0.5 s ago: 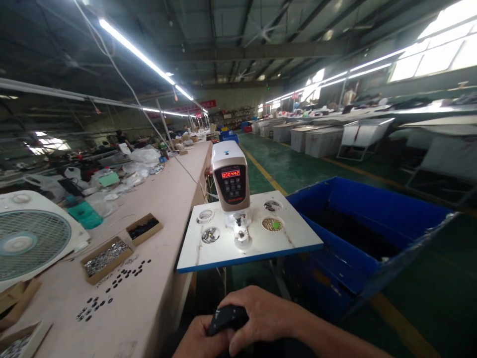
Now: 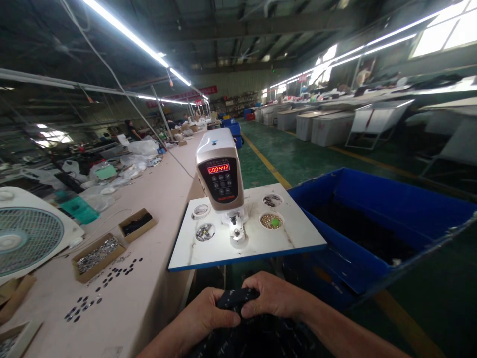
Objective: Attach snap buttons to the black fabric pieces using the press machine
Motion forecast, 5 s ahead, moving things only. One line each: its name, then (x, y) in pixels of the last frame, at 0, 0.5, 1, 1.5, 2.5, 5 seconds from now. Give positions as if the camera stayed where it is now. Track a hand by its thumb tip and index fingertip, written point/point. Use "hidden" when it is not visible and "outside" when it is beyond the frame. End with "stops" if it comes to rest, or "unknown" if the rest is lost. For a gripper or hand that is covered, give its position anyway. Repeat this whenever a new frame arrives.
black printed fabric piece: (242, 323) (231, 275) (230, 255) (230, 254) (227, 267) (369, 213)
left hand: (242, 322)/(241, 318) (235, 257)/(239, 256) (237, 233)/(238, 235) (236, 230)/(236, 231) (231, 232)/(227, 230) unknown
right hand: (244, 320)/(248, 308) (238, 241)/(239, 249) (237, 227)/(237, 227) (237, 224)/(237, 226) (239, 223)/(239, 223) (301, 281)/(301, 281)

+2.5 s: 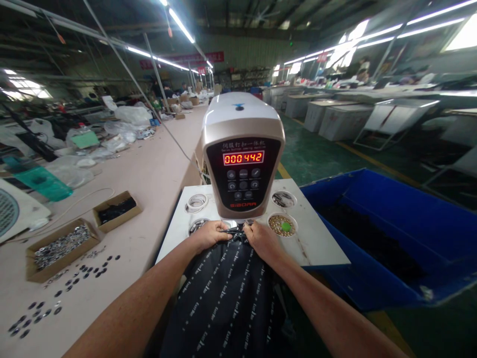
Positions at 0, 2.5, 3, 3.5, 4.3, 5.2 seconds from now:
black printed fabric piece: (230, 293) (436, 244) (436, 244) hidden hidden hidden
right hand: (244, 225)/(243, 224) (317, 310)/(315, 307) (216, 350)/(215, 349) unknown

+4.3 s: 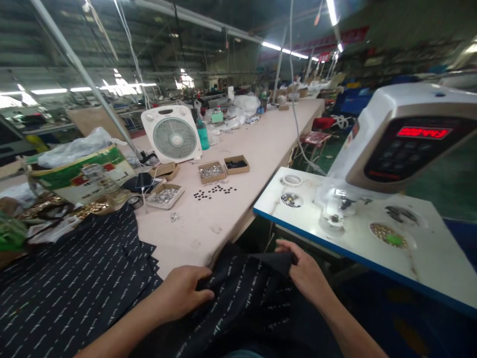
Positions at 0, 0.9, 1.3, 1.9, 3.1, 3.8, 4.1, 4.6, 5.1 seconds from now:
black printed fabric piece: (242, 298) (226, 295) (225, 295) (224, 287) (231, 271) (237, 269) (239, 268) (243, 267) (254, 312)
small black snap button: hidden hidden hidden hidden hidden (210, 194) (209, 192) (219, 205) (256, 278)
left hand: (212, 288)/(212, 280) (221, 263)/(226, 267) (234, 268)/(235, 266) (228, 263)/(235, 262) (230, 261)/(240, 257) unknown
right hand: (275, 256)/(274, 242) (237, 275)/(244, 274) (247, 266)/(251, 271) (242, 262)/(247, 268) (236, 248)/(240, 252) (210, 195)/(209, 196) (208, 193)/(208, 196) (220, 205)/(220, 207) (258, 282)/(258, 273)

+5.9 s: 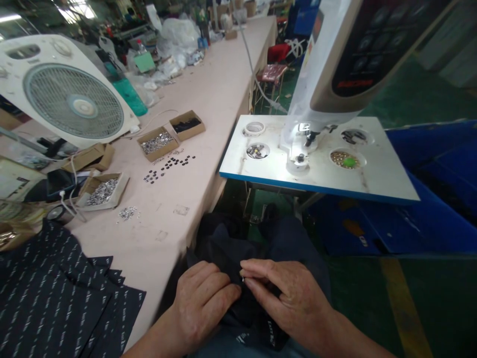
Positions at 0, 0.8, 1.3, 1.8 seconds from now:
black printed fabric piece: (242, 308) (245, 301) (241, 278) (236, 280)
left hand: (230, 299)/(240, 293) (222, 285)/(235, 285) (243, 292)/(237, 284) (244, 292)/(242, 287)
right hand: (250, 279)/(239, 268) (244, 347)/(235, 266) (253, 284)/(234, 255) (246, 284)/(238, 257)

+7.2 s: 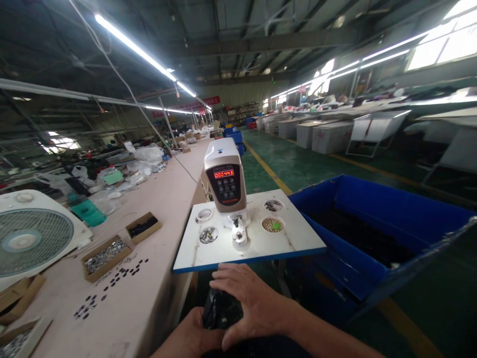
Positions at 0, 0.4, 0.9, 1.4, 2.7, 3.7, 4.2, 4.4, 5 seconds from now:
black printed fabric piece: (222, 313) (230, 313) (238, 280) (239, 259) (241, 267) hidden hidden hidden hidden
right hand: (226, 337)/(214, 280) (239, 309)/(241, 300) (240, 242)/(244, 252) (239, 227)/(242, 232) (244, 226)/(244, 226) unknown

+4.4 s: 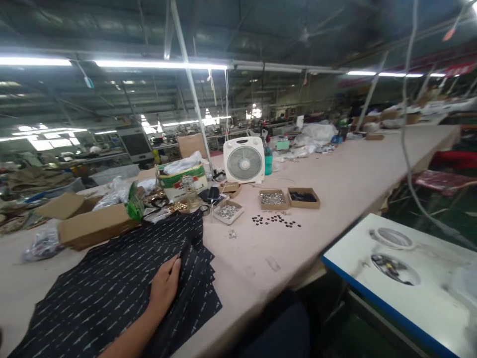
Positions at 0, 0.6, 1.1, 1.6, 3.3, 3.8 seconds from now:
black printed fabric piece: (119, 293) (169, 310) outside outside (339, 337) (329, 337)
left hand: (178, 261)/(179, 257) outside (278, 303)/(287, 307) (323, 344)/(316, 334) (324, 357)/(313, 350) outside/(318, 356)

